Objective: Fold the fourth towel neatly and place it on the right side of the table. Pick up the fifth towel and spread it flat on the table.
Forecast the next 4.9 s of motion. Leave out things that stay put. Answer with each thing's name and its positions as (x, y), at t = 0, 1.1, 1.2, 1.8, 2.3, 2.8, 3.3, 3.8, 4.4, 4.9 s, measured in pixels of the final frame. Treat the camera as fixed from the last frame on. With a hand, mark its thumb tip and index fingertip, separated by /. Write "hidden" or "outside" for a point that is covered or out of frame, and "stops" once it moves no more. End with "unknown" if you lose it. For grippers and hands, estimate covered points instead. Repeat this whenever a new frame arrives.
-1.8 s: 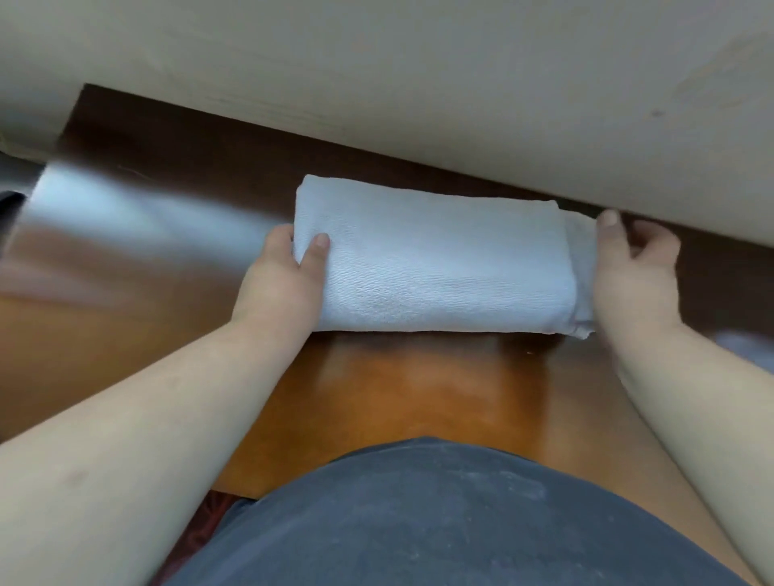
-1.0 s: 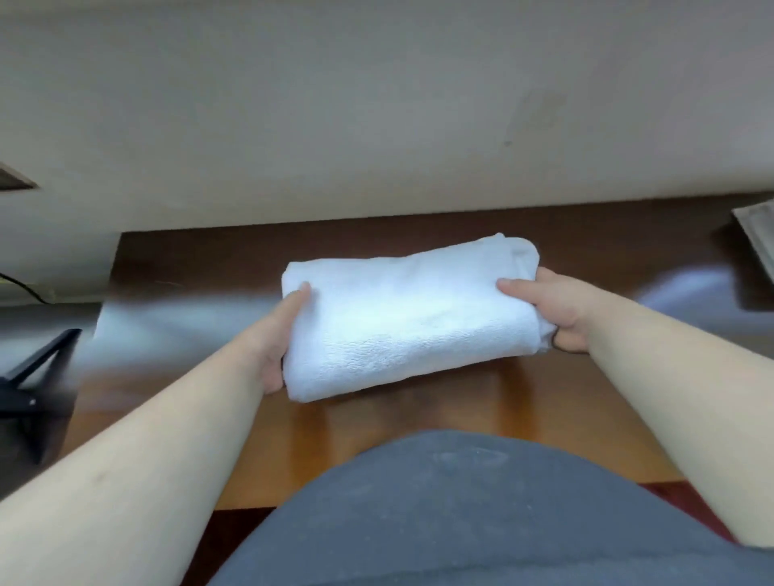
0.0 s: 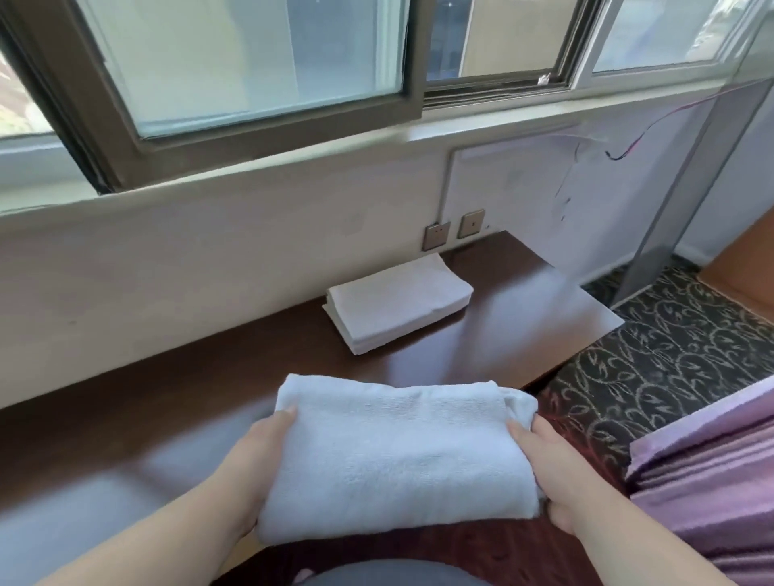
folded white towel: (403, 457) (402, 280) (402, 294) (400, 304) stops
left hand: (295, 404)/(303, 424) (337, 277)/(326, 283) (340, 289)/(330, 295) (395, 289)/(361, 278) (316, 330)/(279, 315) unknown
right hand: (502, 412)/(499, 406) (438, 249)/(442, 244) (439, 265)/(447, 263) (419, 277)/(411, 262) (341, 294)/(318, 277) unknown

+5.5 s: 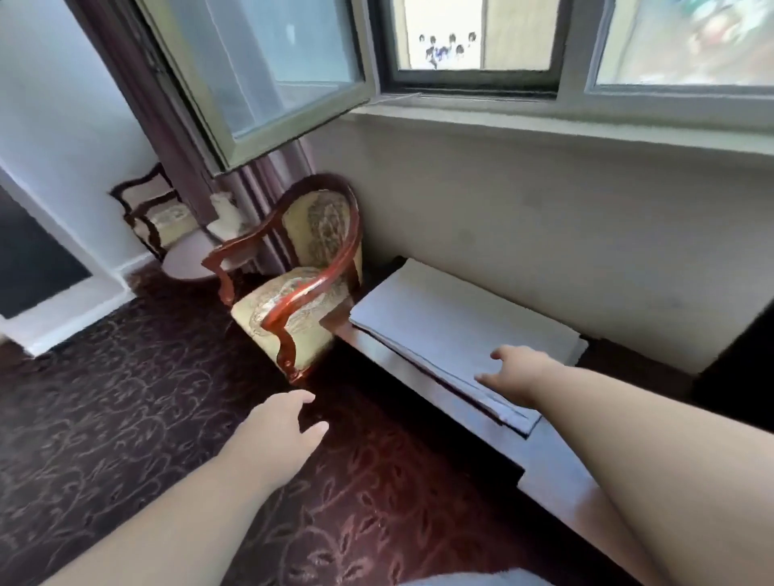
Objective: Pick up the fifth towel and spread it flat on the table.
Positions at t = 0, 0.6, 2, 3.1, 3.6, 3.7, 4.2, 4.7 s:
white towel with embossed lettering: (462, 332) (462, 332) (449, 333) (518, 238) hidden hidden hidden hidden
left hand: (326, 417)/(313, 389) (413, 315)/(416, 304) (429, 287)/(430, 285) (485, 289)/(479, 277) unknown
right hand: (474, 370)/(492, 349) (524, 322)/(550, 319) (516, 326)/(520, 319) (493, 208)/(535, 244) unknown

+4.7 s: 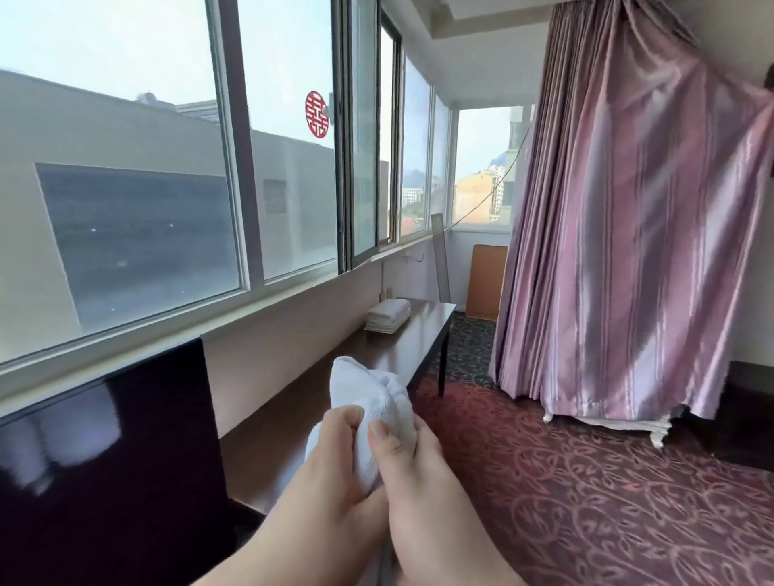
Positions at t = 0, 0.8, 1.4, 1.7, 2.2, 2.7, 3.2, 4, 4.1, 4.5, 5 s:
white towel with embossed lettering: (366, 405) (356, 318) (375, 335) (372, 363) (349, 381) (349, 374) (352, 390) (367, 363) (366, 358) (351, 362) (359, 361)
left hand: (409, 476)/(372, 422) (373, 319)/(362, 312) (370, 312)/(359, 311) (364, 330)/(354, 330) (376, 360)/(369, 367) (320, 363)/(320, 367) (338, 363)/(336, 361) (351, 350)/(351, 350) (344, 342)/(344, 342) (372, 353)/(367, 351) (394, 358)/(392, 359)
right hand: (377, 418)/(395, 389) (363, 318)/(349, 319) (363, 322)/(352, 324) (354, 342)/(350, 348) (365, 367)/(364, 374) (363, 362)/(360, 362) (365, 360)/(364, 365) (383, 356)/(381, 362) (386, 344)/(383, 350) (394, 353)/(397, 356) (402, 353)/(406, 359)

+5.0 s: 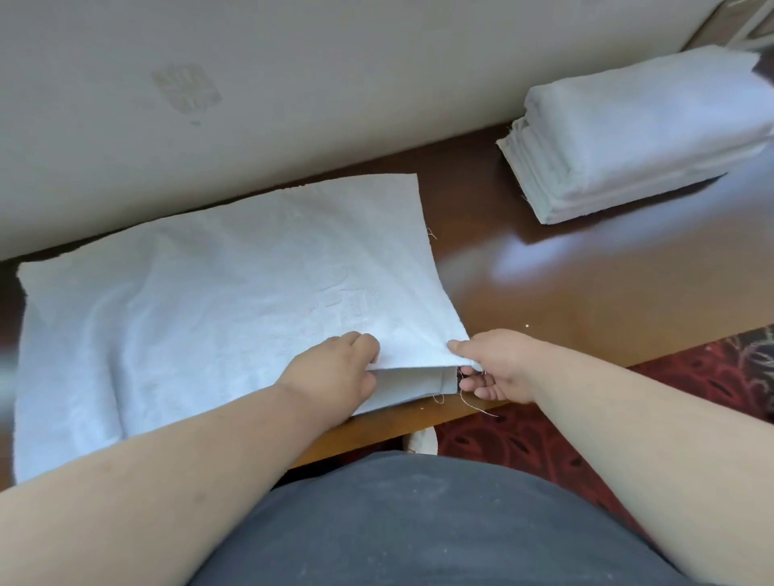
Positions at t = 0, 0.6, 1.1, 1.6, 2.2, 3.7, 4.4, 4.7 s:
white towel with embossed lettering: (236, 314) (249, 323) (301, 321) (265, 325) (192, 330) (197, 321) (176, 337) (256, 326)
left hand: (363, 364)/(367, 357) (366, 412)/(379, 367) (266, 438)/(269, 382) (184, 394)/(197, 384) (98, 308)/(109, 317) (77, 264)/(76, 265) (26, 186)/(41, 178) (47, 151)/(71, 147)
right hand: (447, 342)/(456, 351) (431, 334)/(459, 338) (491, 312)/(502, 308) (298, 369)/(304, 331) (161, 464)/(162, 449) (85, 457)/(64, 468) (113, 452)/(121, 454) (276, 399)/(260, 393)

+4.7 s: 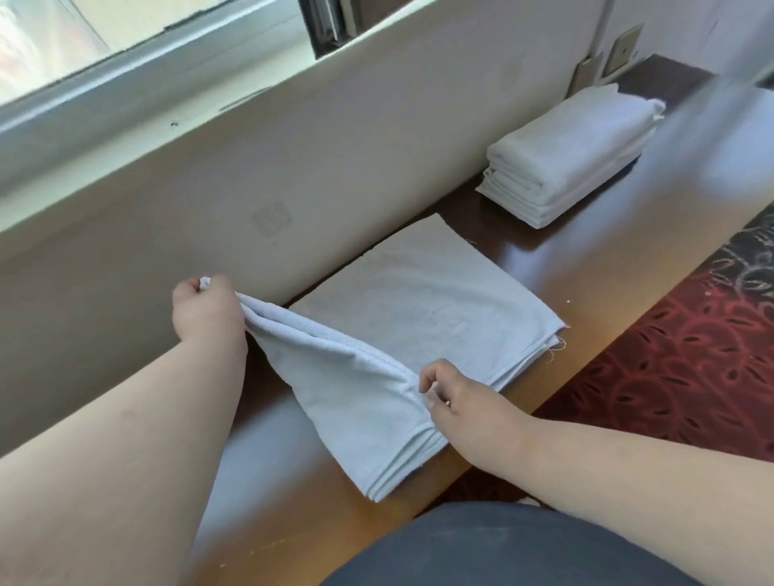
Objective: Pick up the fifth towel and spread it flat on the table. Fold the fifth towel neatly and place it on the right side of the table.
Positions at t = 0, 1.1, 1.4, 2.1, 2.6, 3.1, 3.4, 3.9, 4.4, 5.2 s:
white towel with embossed lettering: (399, 344) (447, 317) (439, 303) (396, 314) (365, 382) (365, 376) (365, 376) (370, 376) (403, 410) (374, 345)
left hand: (210, 281)/(210, 280) (442, 224)/(443, 209) (339, 278)/(323, 270) (296, 325)/(284, 330) (299, 470)/(282, 472) (365, 505)/(371, 447) (353, 485)/(341, 422) (316, 478)/(326, 442) (334, 535)/(329, 491) (254, 358)/(240, 363)
right hand: (431, 398)/(420, 395) (559, 317)/(554, 308) (484, 366)/(479, 340) (452, 428)/(413, 385) (499, 422)/(477, 386) (448, 477)/(423, 410) (499, 460)/(496, 386) (505, 419)/(466, 386) (546, 417)/(534, 419) (456, 261)/(458, 252)

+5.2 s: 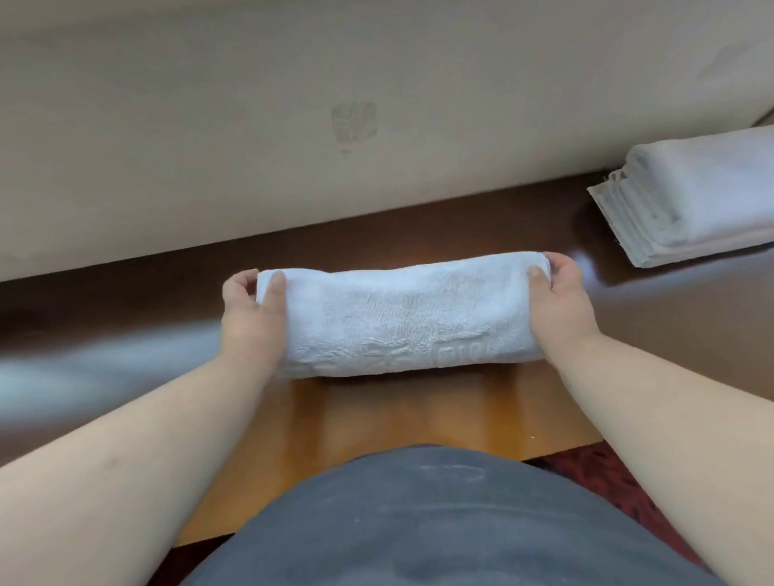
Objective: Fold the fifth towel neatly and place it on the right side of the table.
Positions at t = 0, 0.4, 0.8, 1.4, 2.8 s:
white towel with embossed lettering: (405, 317) (401, 311) (402, 342) (409, 314) (413, 314)
left hand: (274, 274)/(257, 270) (304, 299)/(272, 272) (305, 422)/(307, 396) (275, 322)/(284, 321) (312, 296)/(297, 308)
right hand: (538, 267)/(542, 256) (518, 263)/(521, 261) (514, 389)/(515, 364) (521, 310)/(527, 290) (512, 271)/(523, 289)

